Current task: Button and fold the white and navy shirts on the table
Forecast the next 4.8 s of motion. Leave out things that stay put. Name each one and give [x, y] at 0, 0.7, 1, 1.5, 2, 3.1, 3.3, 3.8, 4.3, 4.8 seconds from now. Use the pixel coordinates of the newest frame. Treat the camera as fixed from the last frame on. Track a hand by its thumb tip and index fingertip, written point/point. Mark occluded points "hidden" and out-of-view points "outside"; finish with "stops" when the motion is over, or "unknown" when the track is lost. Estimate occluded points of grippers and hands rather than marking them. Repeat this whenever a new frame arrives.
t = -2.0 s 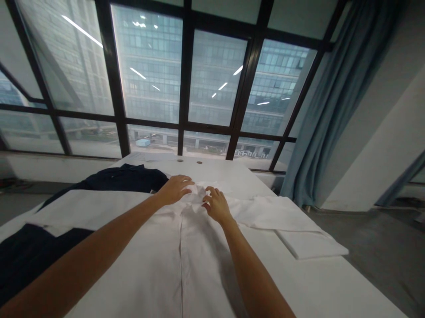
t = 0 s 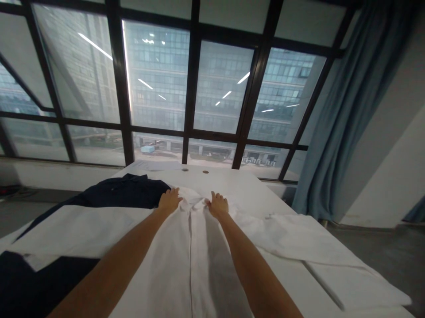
white button-up shirt: [192, 265] [195, 306] [195, 306] [195, 296] [195, 301] [194, 305] [195, 305] [195, 307] [195, 309] [196, 312]
left hand: [181, 197]/[179, 192] [118, 229]/[113, 220] [160, 228]/[163, 216] [186, 234]/[187, 233] [192, 235]/[189, 245] [191, 234]/[191, 244] [192, 236]/[193, 244] [189, 236]/[191, 234] stops
right hand: [208, 200]/[213, 195] [247, 237]/[259, 231] [223, 231]/[227, 221] [193, 236]/[200, 235] [196, 233]/[196, 241] [195, 239]/[195, 240] stops

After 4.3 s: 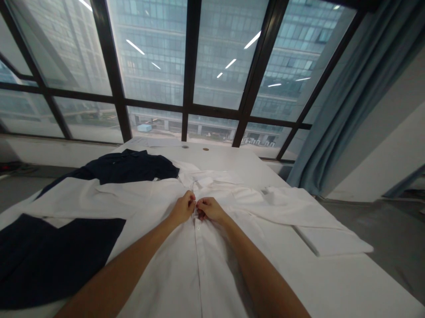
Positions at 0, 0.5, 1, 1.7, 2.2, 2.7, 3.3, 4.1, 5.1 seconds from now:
white button-up shirt: [198, 254] [199, 256] [198, 257] [198, 253] [196, 244] [195, 233] [195, 238] [196, 232] [198, 242]
left hand: [193, 202]/[195, 201] [194, 202]/[195, 201] [193, 203]/[191, 201] [192, 204]/[194, 202] [190, 192]/[189, 190] [184, 175]/[181, 175] [185, 187]/[184, 181] [206, 181]/[206, 180] [183, 201]/[185, 191]
right hand: [195, 205]/[197, 208] [197, 204]/[197, 207] [197, 206]/[196, 207] [198, 204]/[196, 210] [210, 192]/[214, 189] [221, 177]/[221, 177] [215, 183]/[215, 184] [215, 181]/[212, 176] [210, 199]/[214, 191]

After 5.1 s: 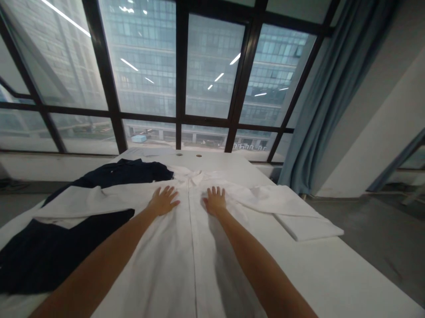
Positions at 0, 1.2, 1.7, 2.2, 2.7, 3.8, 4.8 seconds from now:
white button-up shirt: [193, 238] [199, 249] [198, 249] [197, 249] [198, 249] [196, 251] [198, 242]
left hand: [178, 202]/[180, 194] [198, 243]/[191, 254] [198, 244]/[193, 254] [199, 239]/[193, 255] [194, 242]/[193, 242] [202, 267]/[199, 232] [203, 266]/[199, 234]
right hand: [203, 199]/[207, 192] [201, 245]/[200, 251] [200, 242]/[199, 250] [196, 245]/[197, 249] [201, 244]/[202, 256] [199, 253]/[195, 250] [289, 207]/[300, 210]

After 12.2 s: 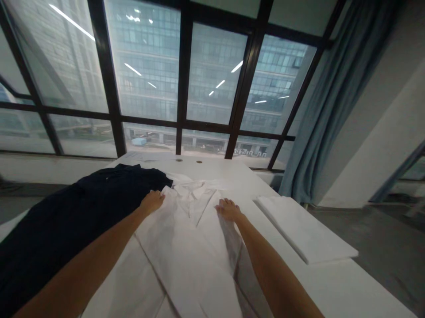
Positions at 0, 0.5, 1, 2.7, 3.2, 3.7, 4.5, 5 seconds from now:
white button-up shirt: [191, 252] [190, 245] [189, 248] [198, 262] [201, 263] [195, 263] [187, 269] [191, 268]
right hand: [217, 203]/[220, 201] [219, 190]/[222, 193] [215, 187]/[220, 180] [255, 267]/[258, 264] [257, 263]/[254, 249] [235, 267]/[226, 249] [189, 314]/[185, 303] outside/[198, 281]

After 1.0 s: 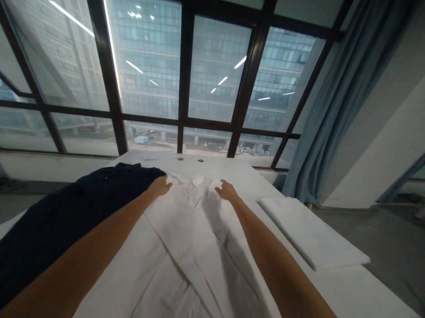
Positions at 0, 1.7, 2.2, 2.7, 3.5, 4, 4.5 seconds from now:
white button-up shirt: [189, 252] [198, 271] [201, 272] [195, 272] [186, 279] [191, 278] [191, 278]
left hand: [170, 183]/[167, 177] outside/[170, 313] outside [174, 313]/[182, 272] outside/[187, 288] outside outside/[184, 282]
right hand: [216, 189]/[222, 181] [259, 276]/[262, 273] [261, 272]/[258, 256] [238, 278]/[228, 257] outside/[184, 317] outside/[198, 292] [206, 279]/[207, 264]

